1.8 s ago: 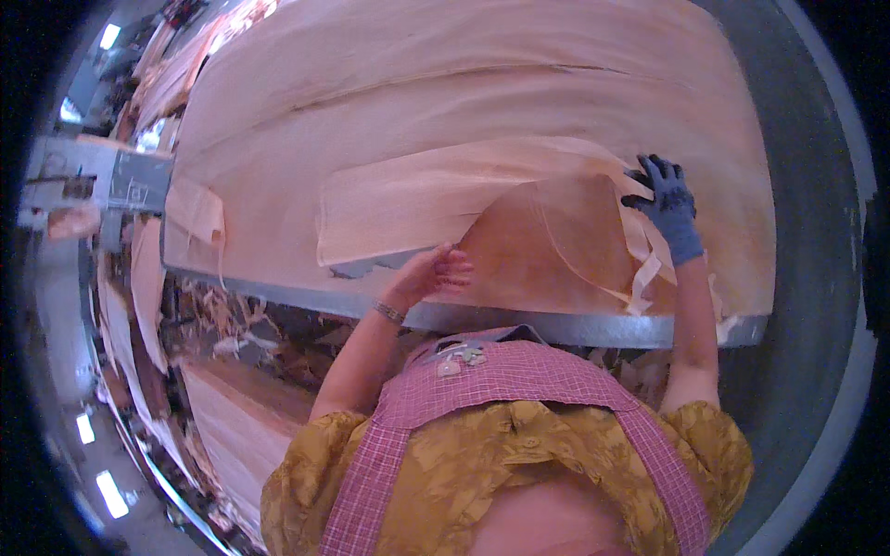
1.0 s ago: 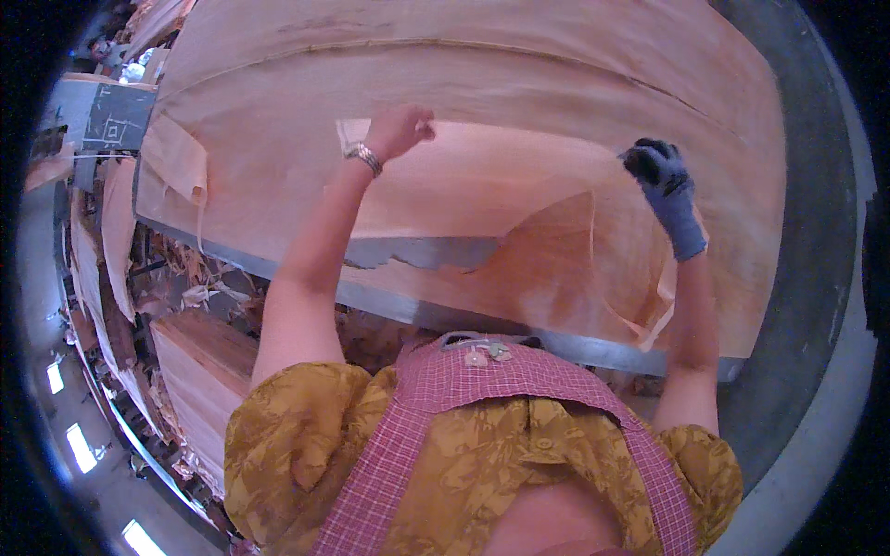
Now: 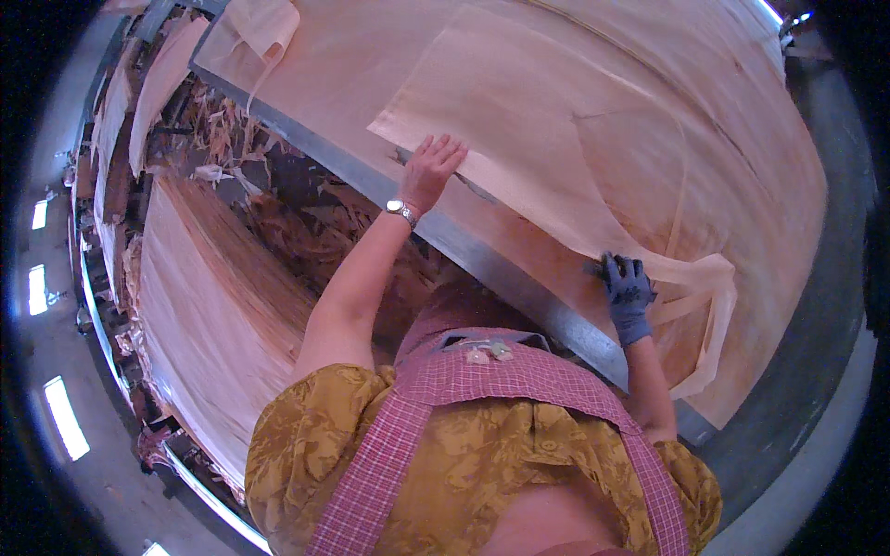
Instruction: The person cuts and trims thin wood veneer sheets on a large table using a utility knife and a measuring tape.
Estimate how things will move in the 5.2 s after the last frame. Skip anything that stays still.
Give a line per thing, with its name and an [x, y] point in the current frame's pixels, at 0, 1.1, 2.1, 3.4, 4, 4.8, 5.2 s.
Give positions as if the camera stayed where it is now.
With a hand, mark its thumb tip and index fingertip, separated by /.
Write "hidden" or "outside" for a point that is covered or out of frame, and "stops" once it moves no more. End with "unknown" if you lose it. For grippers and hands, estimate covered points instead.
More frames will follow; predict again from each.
utility knife: [595, 268] [595, 294] [574, 264] [420, 114] [420, 134] [442, 100] [454, 84]
wide veneer sheet: [501, 125] [491, 146] stops
left hand: [447, 163]/[465, 147] [439, 189]/[455, 165] unknown
right hand: [612, 274]/[610, 253] [600, 295]/[597, 275] [571, 263]/[597, 231] [432, 115]/[427, 109] [429, 120]/[420, 122] [451, 91]/[444, 91] [462, 77]/[453, 77]

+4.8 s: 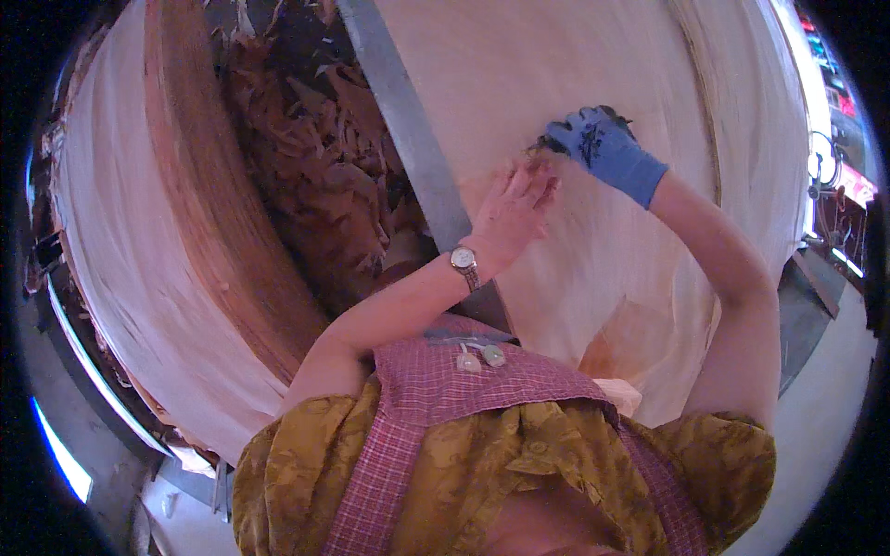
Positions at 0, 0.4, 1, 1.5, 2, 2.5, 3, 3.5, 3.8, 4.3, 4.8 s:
utility knife: [551, 143] [576, 140] [603, 145] [608, 152] [633, 266] [623, 321] [625, 281] [647, 291] [657, 316] [607, 291] [593, 305]
left hand: [541, 223]/[552, 187] [550, 213]/[571, 183] [558, 200]/[583, 177] [588, 183]/[629, 139] [582, 175]/[622, 151] [591, 241]/[622, 214] [601, 240]/[626, 208] [608, 244]/[628, 215] [608, 245]/[629, 215] [617, 249]/[640, 224] [613, 277]/[637, 260]
right hand: [567, 146]/[560, 135] [590, 143]/[581, 132] [611, 152]/[612, 144] [618, 163]/[618, 153] [632, 276]/[636, 272] [620, 326]/[627, 322] [624, 288]/[630, 283] [650, 297]/[652, 290] [654, 324]/[656, 320] [602, 299]/[607, 297] [585, 321]/[595, 316]

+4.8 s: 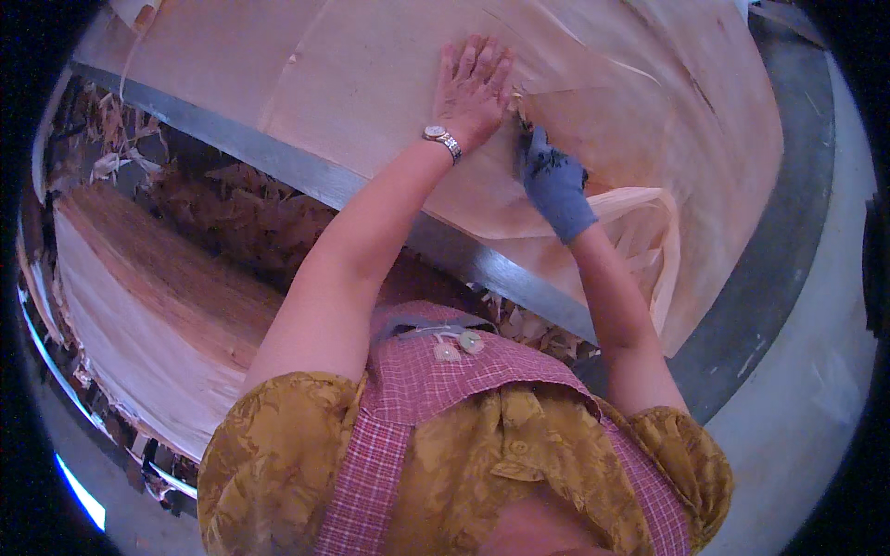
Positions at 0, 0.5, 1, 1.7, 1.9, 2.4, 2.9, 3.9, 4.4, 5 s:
utility knife: [526, 132] [539, 198] [537, 237] [624, 229] [672, 115] [668, 54] [681, 368] [705, 402] [713, 414] [760, 454]
ragged veneer offcuts: hidden [659, 280] [659, 280] [695, 274] [714, 191] [674, 44] [659, 288] [645, 417] [706, 415] [755, 441]
left hand: [506, 86]/[512, 52] [510, 118]/[519, 81] [519, 162]/[534, 128] [517, 161]/[534, 126] [514, 162]/[530, 126] [513, 167]/[527, 126] [505, 164]/[523, 127] [625, 200]/[616, 198] [630, 273]/[623, 265] [697, 356]/[713, 323]
right hand: [531, 153]/[539, 141] [542, 207]/[551, 194] [541, 255]/[550, 236] [625, 229]/[630, 213] [646, 116]/[682, 103] [671, 36]/[663, 40] [673, 362]/[681, 357] [637, 463]/[633, 461] [715, 406]/[716, 400] [763, 449]/[770, 439]

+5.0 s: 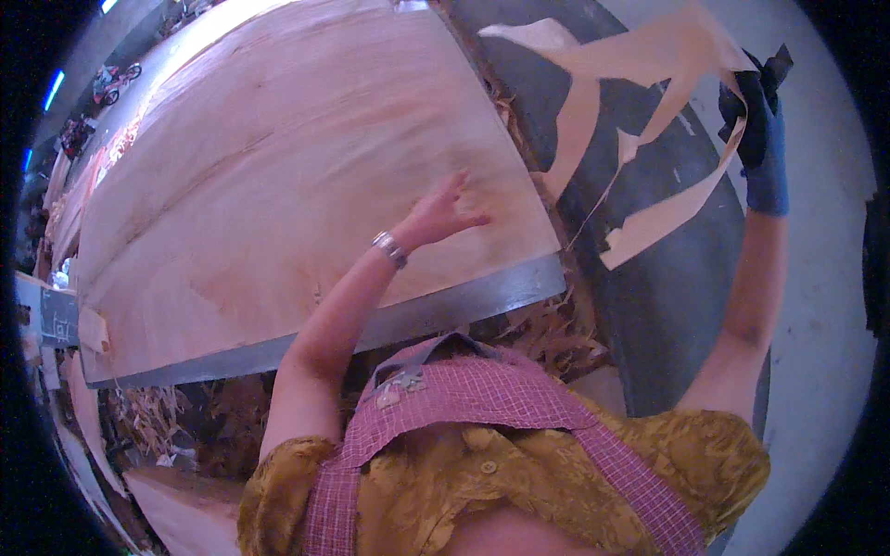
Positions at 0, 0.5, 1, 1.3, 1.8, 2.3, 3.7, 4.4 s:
utility knife: [769, 76] [754, 228] [580, 178] [406, 159] [410, 207] [397, 267] [400, 245] [382, 241]
ragged veneer offcuts: [667, 76] [705, 216] hidden hidden hidden hidden hidden hidden
long tapered veneer strip: hidden [479, 153] [362, 152] [320, 215] [313, 268] [329, 279] [322, 293] [322, 296]
left hand: [493, 213]/[471, 170] [405, 94]/[410, 97] [295, 140]/[304, 137] [246, 221]/[256, 215] [239, 286]/[251, 276] [319, 266]/[328, 272] [348, 287]/[330, 277] [359, 283]/[323, 282]
right hand: [750, 63]/[737, 49] [752, 222]/[756, 215] [541, 139]/[540, 111] [417, 186]/[405, 174] [412, 226]/[410, 220] [409, 253]/[389, 248] [402, 266]/[396, 228] [386, 253]/[371, 237]

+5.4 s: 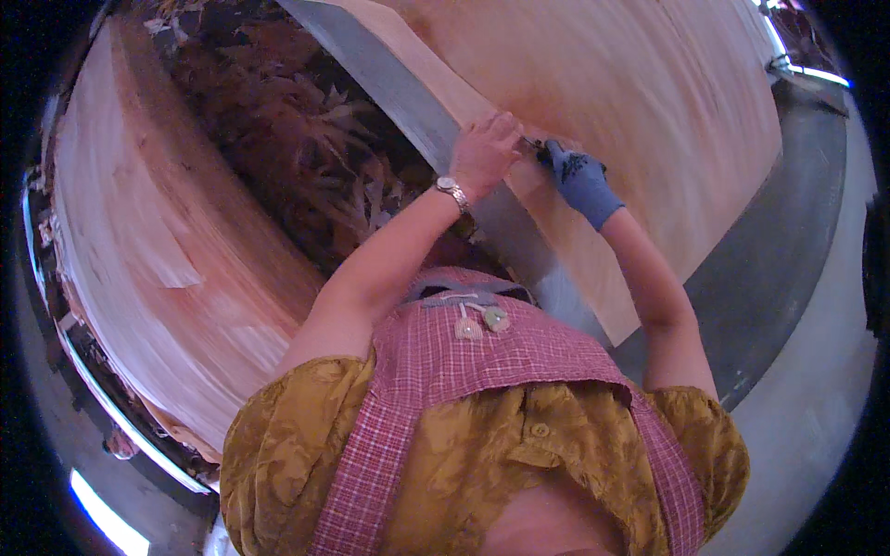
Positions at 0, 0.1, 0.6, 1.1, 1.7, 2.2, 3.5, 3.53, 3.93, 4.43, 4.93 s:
utility knife: [540, 152] [530, 156] [508, 206] [580, 143] [651, 305] [667, 370] [707, 341] [709, 343] [704, 346] [769, 438] [785, 423]
long tapered veneer strip: [452, 95] [452, 95] [452, 95] [443, 39] [568, 352] hidden hidden hidden hidden hidden hidden
white tape strip: hidden hidden hidden hidden hidden hidden [772, 412] [770, 413] [766, 428] [760, 414] [761, 383]
left hand: [514, 153]/[517, 126] [506, 151]/[511, 124] [503, 137]/[511, 110] [507, 145]/[509, 126] [507, 154]/[512, 139] [620, 257]/[614, 252] [801, 438]/[809, 421] [798, 438]/[803, 419] [789, 448]/[787, 440] [797, 430]/[792, 429] [808, 412]/[803, 413]
right hand: [547, 164]/[550, 153] [532, 174]/[540, 161] [494, 225]/[511, 216] [570, 139]/[580, 134] [537, 408]/[537, 406] [664, 370]/[665, 364] [709, 342]/[706, 334] [710, 345]/[706, 337] [702, 345]/[705, 337] [775, 430]/[781, 417] [790, 419]/[795, 416]

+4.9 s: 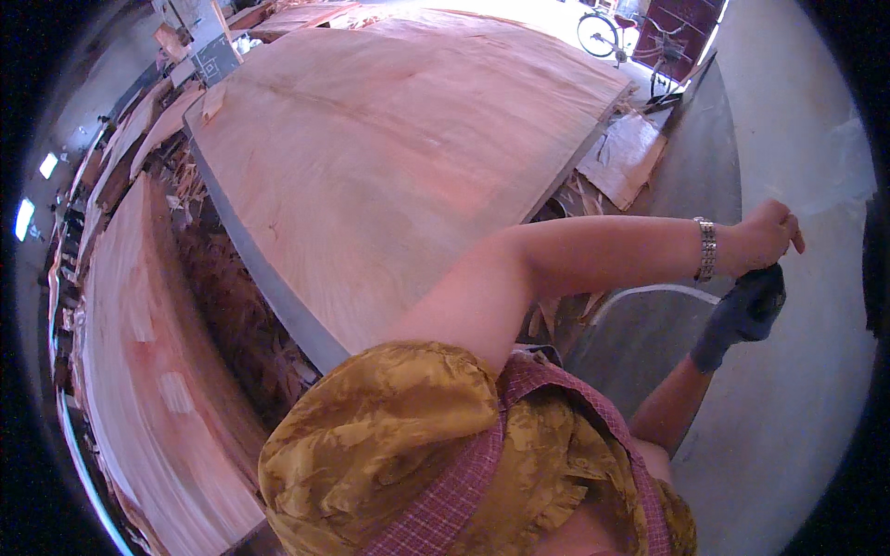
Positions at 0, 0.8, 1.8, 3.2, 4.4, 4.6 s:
utility knife: [769, 289] [573, 259] [566, 220] [434, 275] [329, 221] [298, 215]
white tape strip: [654, 288] [522, 323] [561, 231] [331, 343] [339, 221] [307, 222]
left hand: [791, 234]/[792, 252] [565, 261]/[557, 266] [534, 238]/[527, 245] [235, 376]/[229, 382] [309, 261]/[307, 247] [288, 252]/[293, 241]
right hand: [765, 272]/[774, 264] [565, 266]/[569, 230] [556, 223]/[558, 221] [432, 279]/[427, 273] [326, 222]/[328, 221] [292, 220]/[292, 223]

